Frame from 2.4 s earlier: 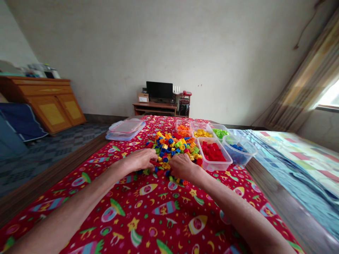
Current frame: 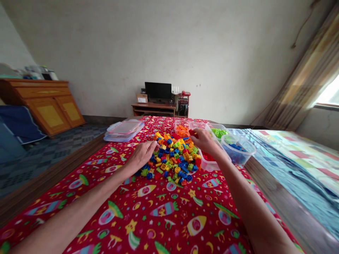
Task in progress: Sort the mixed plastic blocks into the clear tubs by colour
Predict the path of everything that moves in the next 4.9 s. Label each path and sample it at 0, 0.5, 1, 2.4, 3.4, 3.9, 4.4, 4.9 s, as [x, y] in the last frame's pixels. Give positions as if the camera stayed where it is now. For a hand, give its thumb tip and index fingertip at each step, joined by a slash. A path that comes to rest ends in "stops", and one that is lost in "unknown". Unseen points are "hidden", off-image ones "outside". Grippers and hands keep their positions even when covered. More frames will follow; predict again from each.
left hand: [157, 142]/[159, 149] [144, 145]/[147, 142] [154, 149]/[156, 145] [160, 149]/[159, 144] [165, 147]/[164, 147] [164, 148]/[164, 147] [172, 153]/[170, 153] [170, 154]/[168, 155]
right hand: [192, 137]/[190, 137] [203, 133]/[201, 134] [171, 159]/[169, 150] [171, 157]/[171, 156] [176, 144]/[177, 152] [174, 143]/[174, 150] [174, 143]/[171, 147] [172, 144]/[169, 148]

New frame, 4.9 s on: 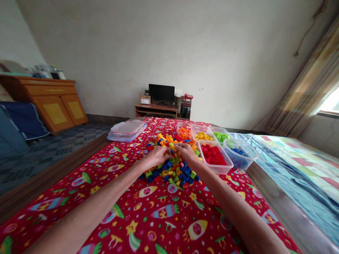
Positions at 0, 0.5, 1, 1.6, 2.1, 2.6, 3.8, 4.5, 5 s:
handful of yellow blocks: [172, 147] [173, 144] [174, 146] [176, 149] [191, 139] hidden hidden hidden hidden
left hand: [172, 155]/[170, 156] [173, 145]/[173, 139] [179, 146]/[180, 140] [169, 139]/[170, 129] [161, 143]/[163, 140] [161, 144]/[163, 141] [163, 149]/[168, 147] [166, 146]/[166, 145] [172, 150]/[174, 146]
right hand: [175, 146]/[171, 149] [177, 145]/[175, 146] [179, 137]/[176, 143] [173, 143]/[174, 144] [189, 134]/[191, 136] unknown

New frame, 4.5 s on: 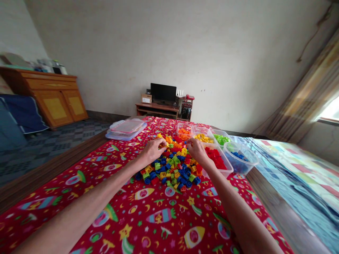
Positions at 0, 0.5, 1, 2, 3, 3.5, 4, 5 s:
left hand: [166, 147]/[166, 146] [171, 152]/[174, 147] [176, 146]/[176, 140] [173, 146]/[175, 141] [172, 151]/[173, 134] [160, 145]/[165, 141] [153, 145]/[160, 142] [163, 142]/[162, 137]
right hand: [189, 145]/[186, 143] [182, 150]/[181, 146] [175, 142]/[175, 146] stops

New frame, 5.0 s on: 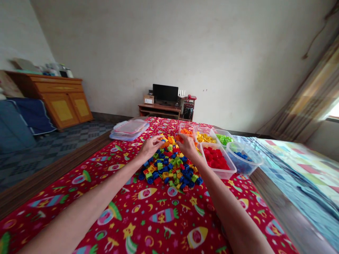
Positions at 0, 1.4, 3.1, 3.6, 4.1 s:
handful of orange blocks: [177, 139] [181, 139] [185, 131] hidden hidden
left hand: [165, 142]/[164, 137] [183, 146]/[182, 129] [154, 137]/[158, 134] [152, 139]/[154, 136] [163, 134]/[168, 137]

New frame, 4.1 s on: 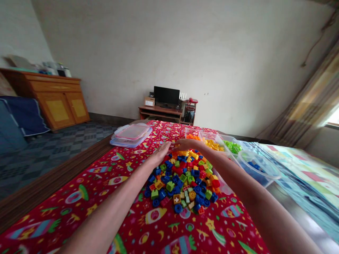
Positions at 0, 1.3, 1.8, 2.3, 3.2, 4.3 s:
small orange blocks: hidden hidden [184, 140] [192, 140] [205, 140] hidden
left hand: [171, 141]/[175, 144] [187, 159]/[188, 151] [191, 144]/[186, 137] [183, 137]/[182, 136] [180, 145]/[184, 144] [197, 169]/[196, 170]
right hand: [171, 150]/[173, 149] [210, 148]/[204, 148] [196, 148]/[196, 158] [203, 147]/[206, 156] [209, 139]/[203, 142] [206, 157]/[199, 155]

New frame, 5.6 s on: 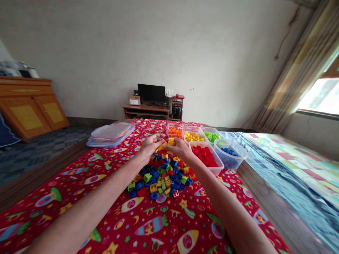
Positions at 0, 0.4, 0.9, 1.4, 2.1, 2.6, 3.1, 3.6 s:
handful of yellow blocks: [170, 142] [177, 137] [184, 134] [196, 130] hidden hidden hidden hidden
handful of yellow blocks: hidden hidden hidden hidden [179, 149] [174, 148] [170, 141] [171, 145]
left hand: [166, 140]/[164, 137] [170, 141]/[169, 140] [169, 149]/[168, 148] [165, 148]/[166, 149] [169, 156]/[170, 150] [165, 150]/[166, 148] [169, 141]/[166, 137] [167, 139]/[167, 139]

